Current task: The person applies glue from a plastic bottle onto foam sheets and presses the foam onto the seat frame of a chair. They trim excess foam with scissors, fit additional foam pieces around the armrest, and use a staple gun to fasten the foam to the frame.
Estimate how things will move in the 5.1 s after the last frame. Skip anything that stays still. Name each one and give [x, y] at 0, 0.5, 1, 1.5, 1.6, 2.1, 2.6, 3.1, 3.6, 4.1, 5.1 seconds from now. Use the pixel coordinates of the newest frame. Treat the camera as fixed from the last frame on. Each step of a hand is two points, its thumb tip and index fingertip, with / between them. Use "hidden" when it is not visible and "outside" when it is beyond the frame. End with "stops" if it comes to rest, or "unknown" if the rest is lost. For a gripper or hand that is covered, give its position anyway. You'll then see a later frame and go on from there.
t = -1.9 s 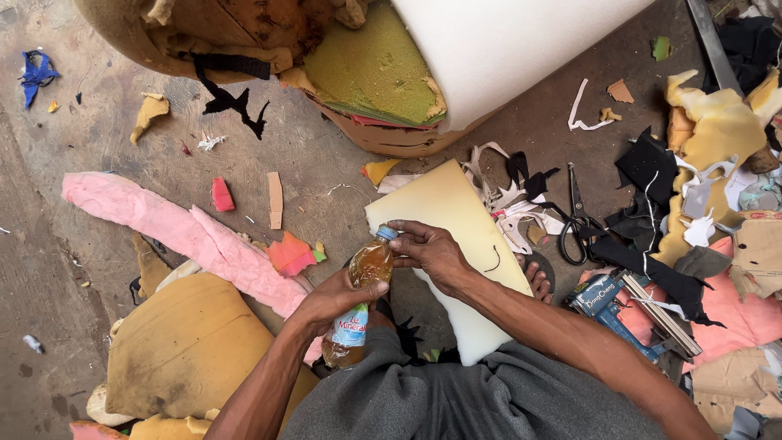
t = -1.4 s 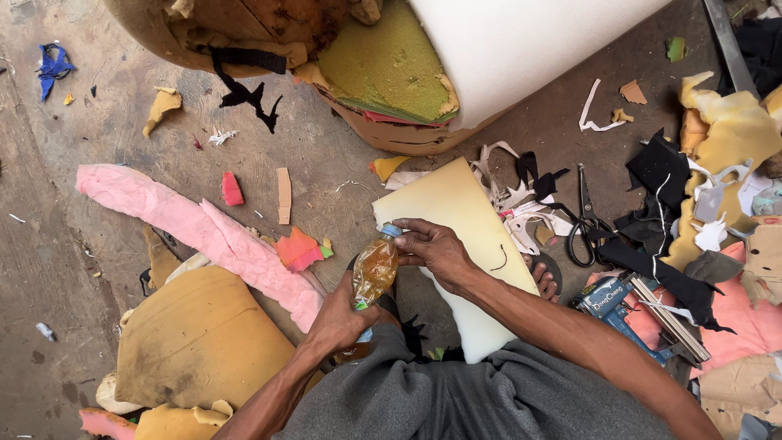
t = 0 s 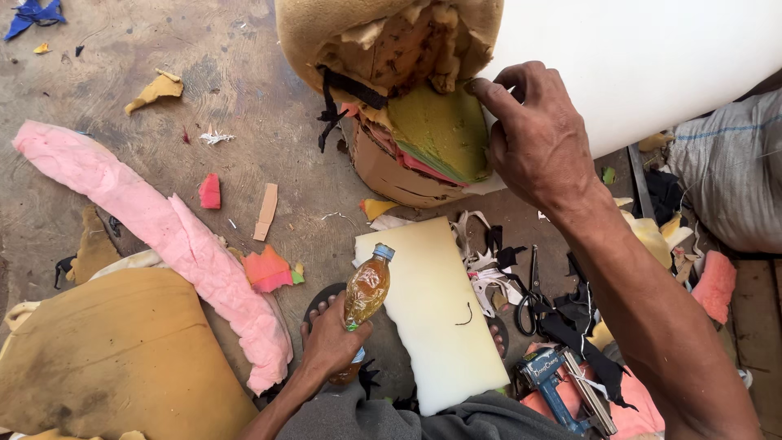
plastic bottle of amber glue: [360, 308] [372, 314] [378, 318] [376, 315] [375, 312] [370, 288] [351, 291] [355, 298] [359, 299] [360, 298] [354, 294]
left hand: [368, 326]/[355, 293] [377, 334]/[359, 304] [382, 339]/[364, 302] [387, 336]/[363, 302] [393, 327]/[366, 297] [387, 301]/[375, 276] [369, 293]/[359, 282] [375, 301]/[366, 286] stops
right hand: [507, 119]/[476, 86] [489, 97]/[479, 79] [514, 112]/[480, 104] [528, 209]/[495, 173] [512, 218]/[487, 182] [446, 263]/[433, 227] [428, 276]/[403, 259] [471, 219]/[468, 184] [465, 226]/[455, 194] [482, 211]/[478, 180] [495, 206]/[482, 168]

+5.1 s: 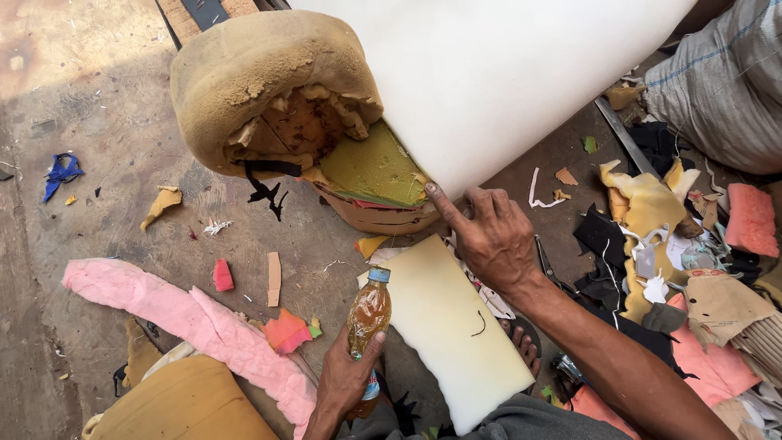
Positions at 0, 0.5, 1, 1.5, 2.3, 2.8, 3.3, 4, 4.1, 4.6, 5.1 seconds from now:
plastic bottle of amber glue: [365, 334] [365, 332] [370, 336] [363, 333] [361, 330] [360, 333] [356, 327] [354, 337] [330, 327] [312, 275] [198, 269]
left hand: [383, 332]/[374, 321] [382, 331]/[374, 320] [383, 340]/[376, 322] [379, 333]/[372, 320] [376, 334]/[372, 318] [370, 335]/[371, 321] [366, 329]/[366, 318] [341, 326]/[357, 313] [287, 307]/[327, 290] [290, 274]/[311, 256] [100, 284]/[177, 256]
right hand: [459, 215]/[429, 187] [449, 241]/[422, 212] [412, 291]/[386, 268] [435, 240]/[418, 197] [409, 283]/[384, 249] [400, 295]/[372, 265] [397, 255]/[382, 205] [371, 326]/[323, 293] [372, 318]/[337, 260] [343, 320]/[351, 229] [343, 340]/[330, 272]

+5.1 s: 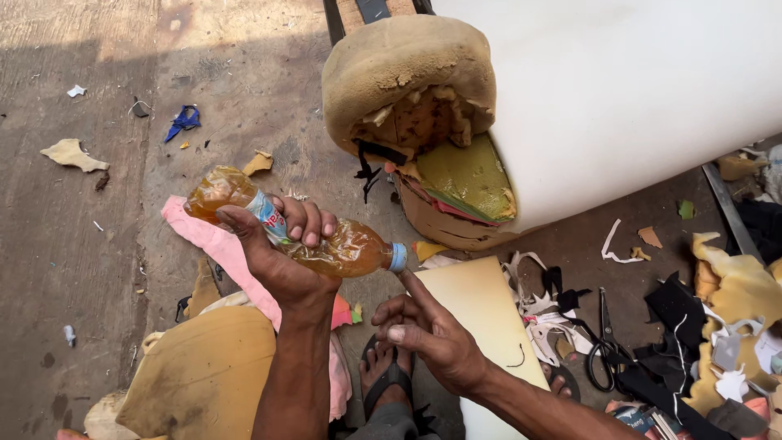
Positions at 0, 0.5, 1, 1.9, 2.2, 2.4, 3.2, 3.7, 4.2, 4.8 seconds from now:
plastic bottle of amber glue: [293, 230] [292, 241] [300, 257] [304, 263] [287, 266] [274, 269] [298, 264] [298, 265] [271, 269] [281, 268]
left hand: [219, 219]/[279, 213] [225, 235]/[279, 233] [237, 242]/[281, 241] [237, 247]/[286, 247] [213, 260]/[269, 251] [194, 271]/[255, 255] [237, 257]/[288, 256] [234, 257]/[286, 250] [195, 279]/[253, 261] [214, 269]/[265, 255]
right hand: [397, 333]/[395, 266] [395, 345]/[368, 281] [411, 233]/[424, 170] [449, 251]/[456, 193] [417, 302]/[401, 255] [403, 329]/[384, 273] [440, 233]/[449, 168] [460, 259]/[452, 208] [401, 334]/[378, 274] [476, 251]/[461, 205]

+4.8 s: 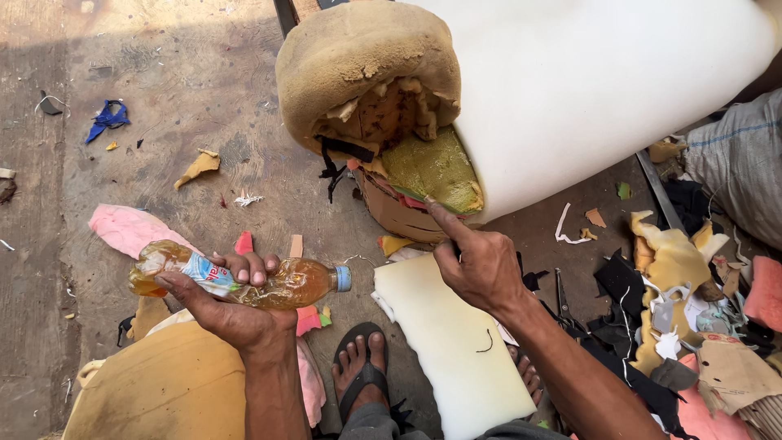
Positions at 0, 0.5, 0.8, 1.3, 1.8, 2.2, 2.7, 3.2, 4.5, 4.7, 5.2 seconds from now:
plastic bottle of amber glue: [238, 277] [246, 278] [255, 274] [249, 276] [253, 277] [267, 271] [269, 275] [273, 278] [291, 288] stops
pale yellow foam sheet: [452, 343] [452, 343] [452, 343] [452, 343] [452, 343] [452, 343] [452, 343] [452, 343] [438, 357] [444, 359] [451, 363]
left hand: [160, 286]/[219, 265] [170, 285]/[231, 267] [174, 282]/[237, 260] [166, 288]/[229, 266] [179, 280]/[242, 265] [195, 271]/[252, 249] [194, 273]/[250, 254] [188, 279]/[257, 252] [394, 231]/[396, 265] [400, 229]/[406, 265] [391, 222]/[405, 264]
right hand: [442, 244]/[425, 199] [476, 241]/[456, 206] [468, 283]/[450, 243] [390, 348]/[368, 284] [475, 258]/[464, 223] [484, 195]/[466, 173] [508, 230]/[488, 216] [402, 354]/[382, 278] [461, 320]/[457, 265] [457, 281]/[440, 250] [454, 285]/[433, 268]

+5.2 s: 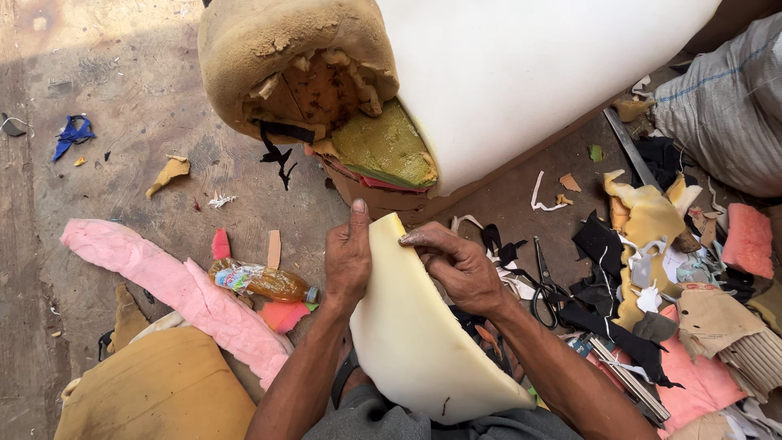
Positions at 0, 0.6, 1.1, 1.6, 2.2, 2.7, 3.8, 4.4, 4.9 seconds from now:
pale yellow foam sheet: [422, 335] [422, 336] [428, 345] [426, 343] [415, 348] [392, 360] [386, 365] [403, 336] [400, 263]
left hand: [358, 206]/[378, 247] [332, 201]/[363, 223] [338, 202]/[366, 222] [332, 209]/[360, 225] [307, 220]/[342, 233] [309, 216]/[345, 236] [328, 218]/[353, 237] [273, 224]/[304, 232] [248, 232]/[283, 232]
right hand: [427, 262]/[404, 247] [423, 281]/[399, 268] [415, 273]/[392, 255] [428, 298]/[406, 286] [425, 316]/[405, 305] [430, 280]/[404, 268] [401, 277]/[359, 274] [441, 328]/[409, 311] [484, 300]/[462, 255]

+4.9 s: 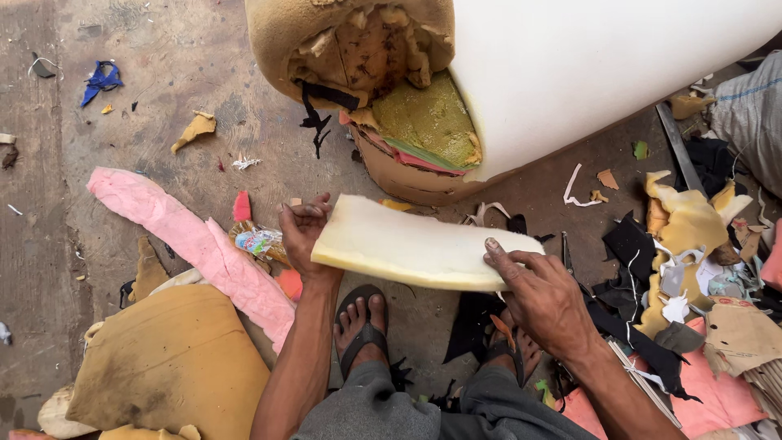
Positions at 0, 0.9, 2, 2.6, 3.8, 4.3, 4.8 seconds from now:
plastic bottle of amber glue: [265, 244] [292, 219] [367, 235] [392, 251] [392, 251] [390, 252] [274, 273]
pale yellow foam sheet: [425, 246] [484, 268] [484, 268] [484, 284] [486, 292] [483, 289] [474, 279]
left hand: [274, 198]/[309, 202] [268, 195]/[290, 198] [377, 197]/[392, 204] [418, 219]/[421, 237] [414, 219]/[412, 235] [406, 216]/[408, 229] [264, 246]/[267, 246]
right hand: [507, 292]/[491, 244] [404, 303]/[400, 253] [420, 279]/[400, 269] [423, 320]/[396, 308] [469, 337]/[448, 308] [472, 344]/[455, 318] [499, 312]/[490, 269]

